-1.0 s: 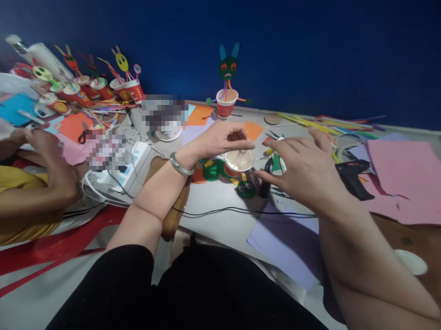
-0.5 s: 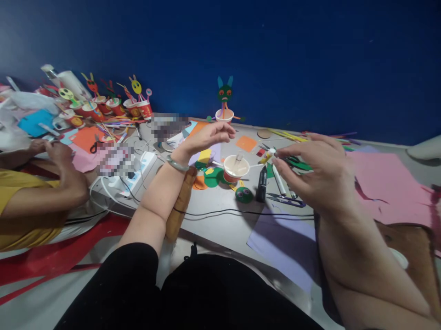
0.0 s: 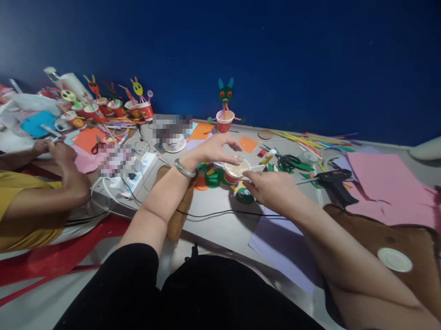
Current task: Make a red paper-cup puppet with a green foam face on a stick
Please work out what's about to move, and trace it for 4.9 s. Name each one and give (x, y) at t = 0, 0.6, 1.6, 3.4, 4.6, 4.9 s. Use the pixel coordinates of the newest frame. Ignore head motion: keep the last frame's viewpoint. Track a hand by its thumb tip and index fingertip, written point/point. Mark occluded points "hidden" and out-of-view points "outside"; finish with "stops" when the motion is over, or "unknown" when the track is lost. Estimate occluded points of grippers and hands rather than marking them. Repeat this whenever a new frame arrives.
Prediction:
red paper cup with sticks: (236, 172) (235, 173) (241, 165) (244, 162) stops
left hand: (240, 165)/(239, 153) (241, 167)/(236, 167) (236, 114)/(236, 137) (250, 155)/(244, 139) (250, 156)/(241, 135) (249, 156)/(240, 137)
right hand: (247, 180)/(247, 179) (248, 179)/(246, 181) (252, 173)/(249, 176) (291, 231)/(283, 221) (331, 192)/(331, 191) (333, 182)/(342, 184)

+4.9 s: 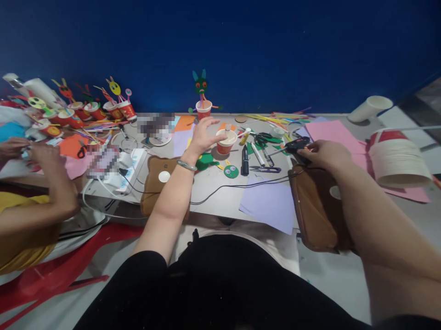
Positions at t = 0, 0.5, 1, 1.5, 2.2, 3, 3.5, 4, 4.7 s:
black hot glue gun: (297, 147) (298, 147) (284, 141) (256, 129) (242, 136) (238, 138) stops
left hand: (230, 137)/(220, 123) (231, 137)/(225, 128) (232, 137)/(227, 129) (231, 136)/(229, 132) (229, 135)/(230, 137) stops

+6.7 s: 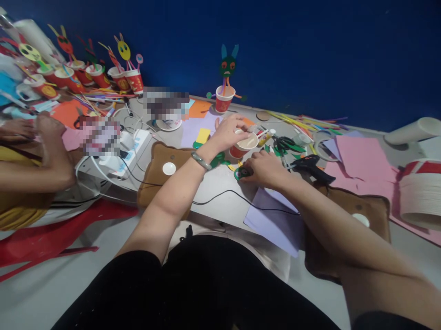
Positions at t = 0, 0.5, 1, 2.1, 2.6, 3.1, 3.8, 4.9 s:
green foam face with yellow ears: (243, 173) (251, 175) (263, 121) (257, 123) stops
right hand: (240, 176)/(245, 169) (250, 173)/(263, 174) (257, 127)/(275, 126) (258, 127)/(270, 126) (256, 124)/(264, 124) (249, 131)/(255, 110) (249, 130)/(258, 111) (245, 129)/(260, 100)

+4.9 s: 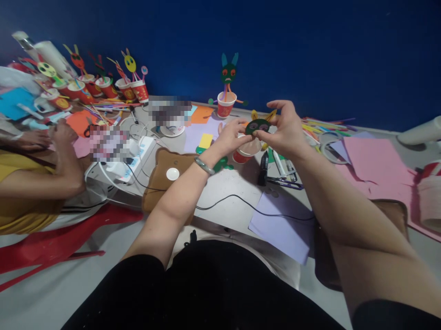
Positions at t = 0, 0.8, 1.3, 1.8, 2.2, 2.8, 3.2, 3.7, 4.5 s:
right hand: (247, 133)/(261, 105) (251, 136)/(260, 112) (244, 135)/(263, 112) (247, 135)/(267, 116) (246, 133)/(270, 116) (248, 135)/(262, 118) (256, 135)/(270, 116) (258, 140)/(272, 125) (248, 136)/(262, 121)

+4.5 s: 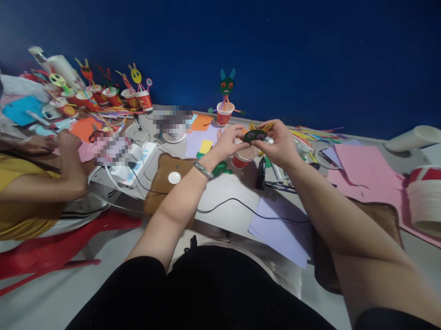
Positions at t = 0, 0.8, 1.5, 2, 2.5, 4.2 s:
left hand: (247, 145)/(249, 142) (246, 145)/(251, 141) (252, 145)/(251, 141) (249, 146)/(250, 141) (250, 145)/(250, 142) (208, 110)/(227, 122)
right hand: (245, 143)/(259, 129) (243, 142)/(262, 127) (243, 139)/(268, 130) (244, 141)/(266, 129) (243, 142)/(264, 129) unknown

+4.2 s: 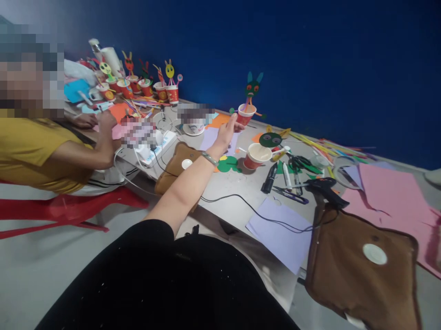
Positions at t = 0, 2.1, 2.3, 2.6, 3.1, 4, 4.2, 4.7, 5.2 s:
left hand: (231, 108)/(247, 122) (222, 100)/(240, 115) (226, 97)/(239, 115) (229, 102)/(245, 118) (222, 101)/(239, 115) (225, 81)/(237, 91) (231, 48)/(264, 66) (235, 173)/(234, 176) (232, 167)/(233, 171)

